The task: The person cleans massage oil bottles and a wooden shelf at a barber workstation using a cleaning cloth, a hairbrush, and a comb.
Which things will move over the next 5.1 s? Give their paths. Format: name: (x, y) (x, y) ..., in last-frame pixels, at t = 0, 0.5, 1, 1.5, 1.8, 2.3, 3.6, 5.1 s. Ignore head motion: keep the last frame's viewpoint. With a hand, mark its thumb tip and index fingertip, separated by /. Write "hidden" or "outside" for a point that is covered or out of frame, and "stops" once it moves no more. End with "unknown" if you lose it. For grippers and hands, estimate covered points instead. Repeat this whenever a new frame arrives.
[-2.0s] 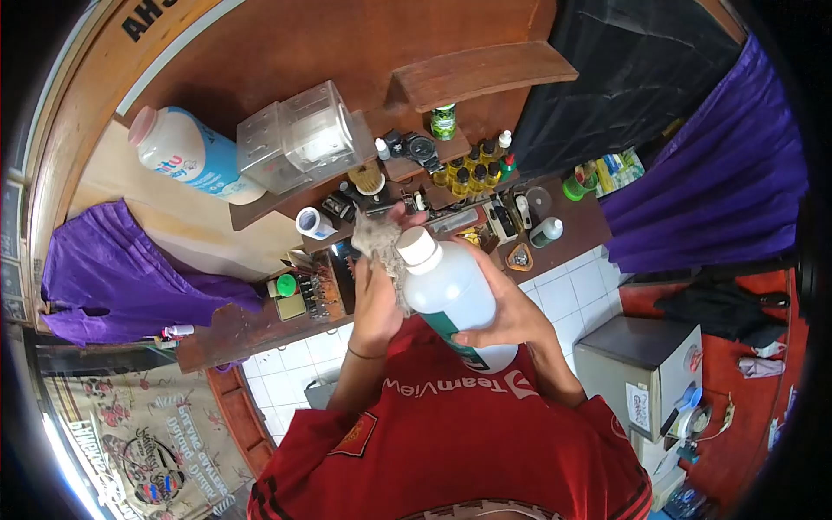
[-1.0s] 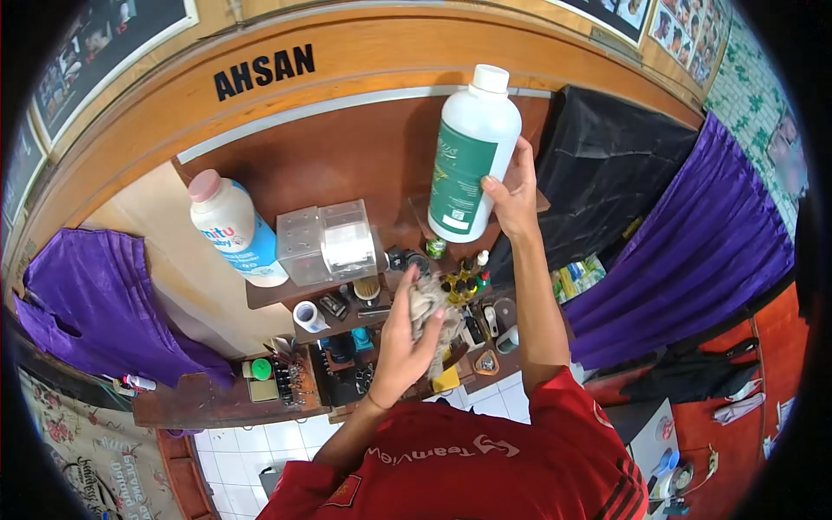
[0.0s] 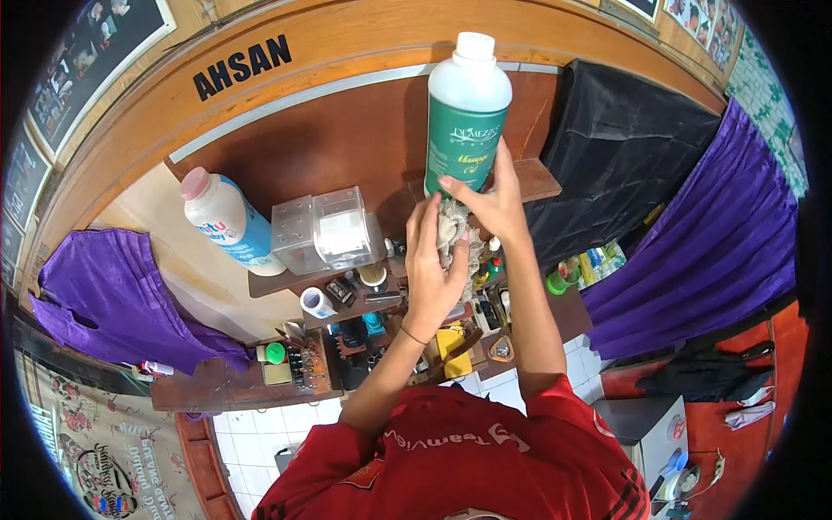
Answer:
white massage oil bottle with green label: (465, 123) (452, 126) (452, 145) stops
white massage oil bottle with green label: (527, 325) (527, 325) (527, 325) (527, 325) (527, 325) (528, 322) (451, 402) (420, 394)
gray-beige cleaning cloth: (454, 234) (441, 224) (449, 232) (495, 325) (517, 337) (502, 335) (457, 350) (409, 354)
left hand: (459, 238)/(434, 193) (450, 229)/(416, 187) (457, 227)/(417, 186) (492, 302)/(494, 292) (507, 311)/(510, 307) (496, 315)/(491, 321) (455, 351)/(452, 332) (419, 377)/(413, 350)
right hand: (443, 181)/(493, 122) (433, 183)/(478, 136) (466, 181)/(523, 138) (519, 322)/(520, 314) (523, 342)/(529, 336) (528, 322)/(543, 313) (453, 379)/(459, 348) (389, 410)/(425, 343)

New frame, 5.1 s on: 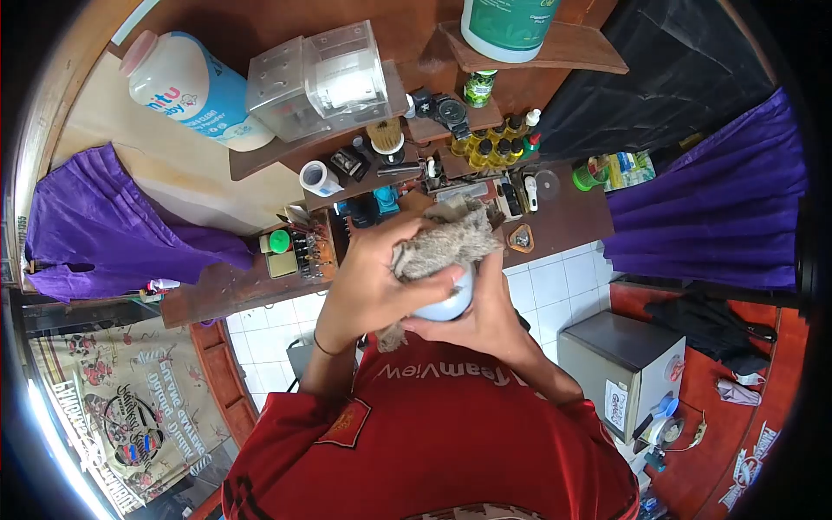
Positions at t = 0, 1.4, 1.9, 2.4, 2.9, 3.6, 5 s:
white massage oil bottle with green label: (445, 292) (441, 253) (433, 254) (445, 249) (457, 225) (482, 220) (416, 284)
gray-beige cleaning cloth: (442, 244) (332, 199) (335, 189) (356, 209) (373, 239) (347, 225) (364, 233)
left hand: (455, 278)/(447, 238) (336, 192)/(345, 173) (331, 186)/(345, 169) (334, 199)/(358, 181) (343, 229)/(369, 190) (307, 228)/(323, 206) (333, 330)/(333, 219)
right hand: (409, 322)/(462, 229) (471, 313)/(532, 254) (466, 325)/(523, 261) (516, 281)/(502, 249) (494, 307)/(539, 238) (536, 299)/(556, 226) (505, 296)/(469, 265)

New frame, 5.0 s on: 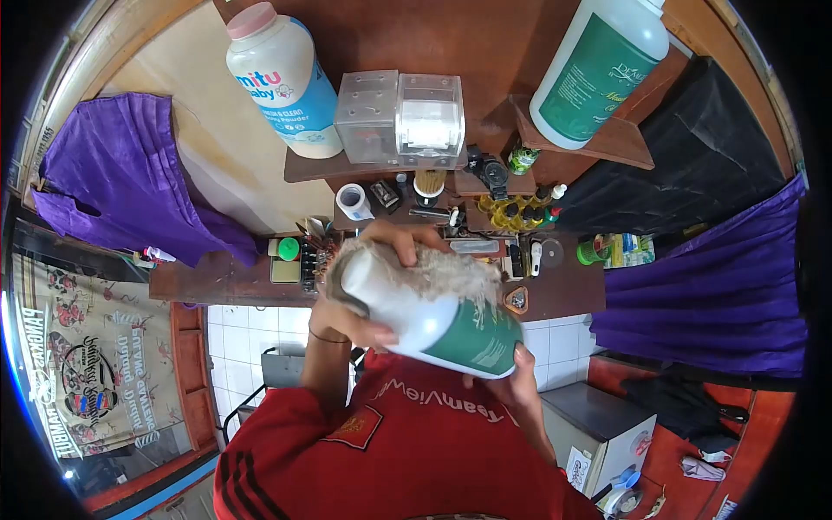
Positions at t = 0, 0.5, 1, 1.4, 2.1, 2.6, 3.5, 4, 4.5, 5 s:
white massage oil bottle with green label: (439, 322) (454, 298) (449, 310) (459, 339) (463, 292) (450, 288) (444, 278) (445, 288) (455, 279) (433, 278)
gray-beige cleaning cloth: (435, 270) (421, 227) (394, 234) (361, 248) (397, 205) (383, 216) (373, 204) (388, 218) (379, 264) (348, 252)
left hand: (389, 347)/(409, 251) (318, 241)/(390, 209) (318, 223)/(361, 222) (283, 223)/(325, 213) (432, 293)/(418, 229) (403, 299)/(401, 228) (342, 221)/(385, 216) (320, 219)/(385, 206) (330, 226)/(386, 203) (384, 285)/(399, 235)
right hand: (517, 346)/(486, 315) (507, 367)/(537, 304) (520, 353)/(515, 301) (538, 347)/(508, 316) (489, 385)/(583, 305) (496, 384)/(574, 289) (478, 344)/(535, 280) (504, 334)/(522, 283) (517, 340)/(534, 288) (535, 323)/(493, 281)

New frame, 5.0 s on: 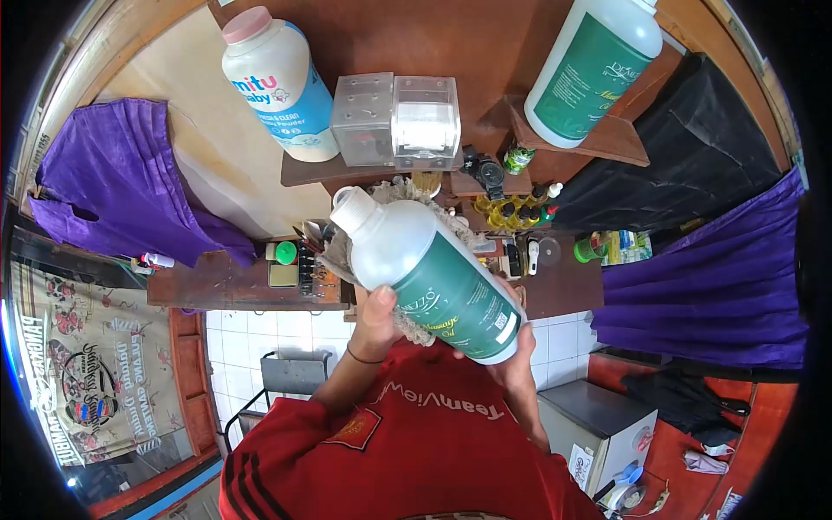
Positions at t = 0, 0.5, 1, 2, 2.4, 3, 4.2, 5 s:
white massage oil bottle with green label: (432, 278) (419, 275) (412, 271) (410, 246) (412, 246) (406, 266) (470, 276) (500, 307)
gray-beige cleaning cloth: (346, 253) (379, 196) (412, 337) (362, 285) (360, 283) (321, 271) (383, 265) (393, 307)
left hand: (382, 286)/(396, 236) (365, 270)/(377, 233) (387, 301)/(386, 245) (440, 315)/(414, 261) (434, 309)/(410, 254) (394, 301)/(362, 240) (369, 269)/(384, 217) (389, 315)/(425, 253)
right hand: (534, 321)/(491, 280) (521, 329)/(505, 269) (498, 336)/(500, 274) (450, 348)/(512, 272) (441, 343)/(508, 275) (492, 339)/(504, 260) (511, 333)/(528, 273) (538, 327)/(519, 287)

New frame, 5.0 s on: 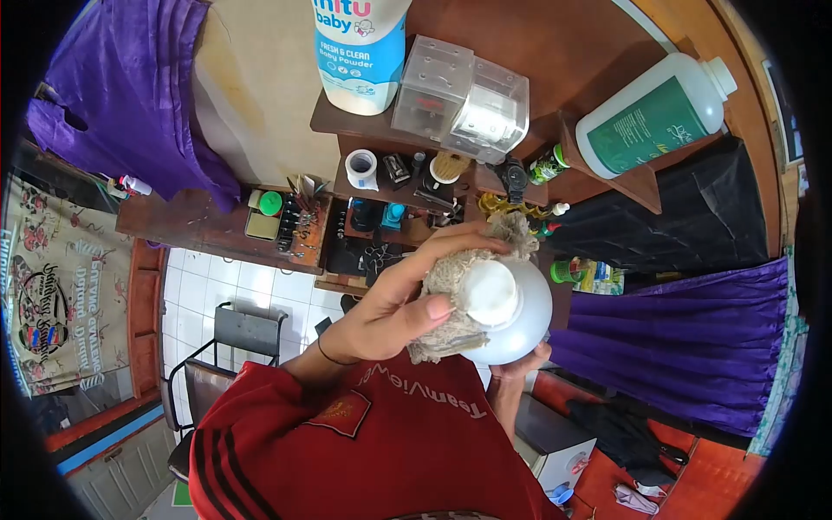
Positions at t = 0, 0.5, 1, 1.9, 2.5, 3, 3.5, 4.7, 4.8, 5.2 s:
white massage oil bottle with green label: (504, 309) (474, 303) (482, 306) (497, 290) (484, 291) (469, 286) (478, 281) (485, 239) (483, 249) (472, 249)
gray-beige cleaning cloth: (449, 292) (409, 251) (456, 228) (424, 213) (425, 200) (401, 201) (420, 183) (430, 259) (412, 257) (399, 264)
left hand: (449, 300)/(489, 242) (365, 226)/(430, 215) (412, 216)/(433, 173) (421, 291)/(426, 223) (415, 277)/(436, 222) (394, 241)/(406, 222) (403, 231)/(439, 205) (488, 290)/(474, 231) (451, 261)/(452, 211) (471, 319)/(454, 244)
right hand: (539, 336)/(524, 293) (531, 336)/(521, 291) (555, 336)/(554, 297) (585, 364)/(573, 293) (491, 364)/(564, 314) (548, 344)/(527, 288) (480, 331)/(542, 344) (473, 326)/(563, 306) (471, 326)/(555, 313) (541, 349)/(496, 288)

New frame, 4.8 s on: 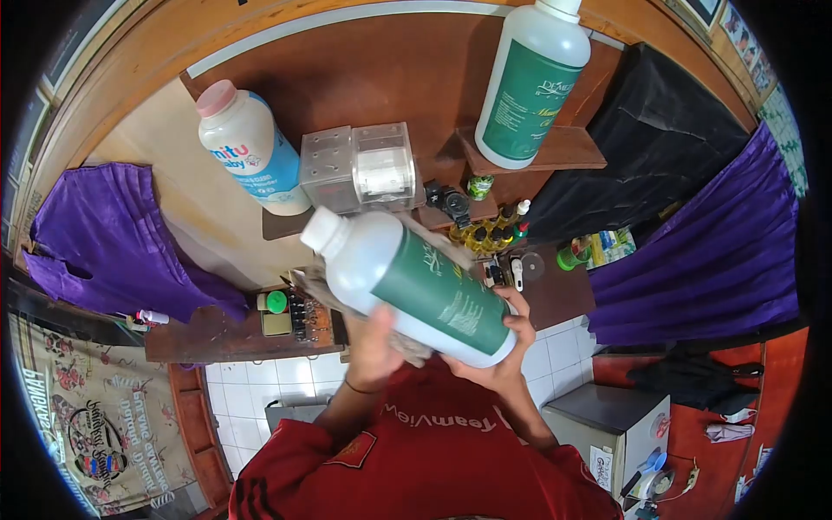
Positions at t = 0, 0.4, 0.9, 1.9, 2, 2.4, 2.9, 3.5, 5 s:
white massage oil bottle with green label: (416, 287) (412, 291) (413, 306) (408, 309) (400, 308) (413, 295) (495, 308) (461, 350) (460, 301)
gray-beige cleaning cloth: (358, 316) (355, 324) (420, 251) (350, 325) (336, 319) (362, 323) (540, 308) (455, 251) (519, 298)
left hand: (382, 309)/(383, 266) (425, 349)/(403, 290) (379, 326)/(375, 282) (404, 347)/(386, 297) (399, 347)/(380, 295) (423, 339)/(402, 293) (485, 349)/(482, 300) (378, 284)/(456, 270) (465, 352)/(457, 295)
right hand: (442, 353)/(506, 316) (498, 354)/(457, 312) (494, 340)/(441, 335) (433, 388)/(468, 321) (425, 385)/(466, 319) (436, 381)/(489, 308) (559, 352)/(491, 356) (515, 409)/(480, 360) (481, 388)/(542, 326)

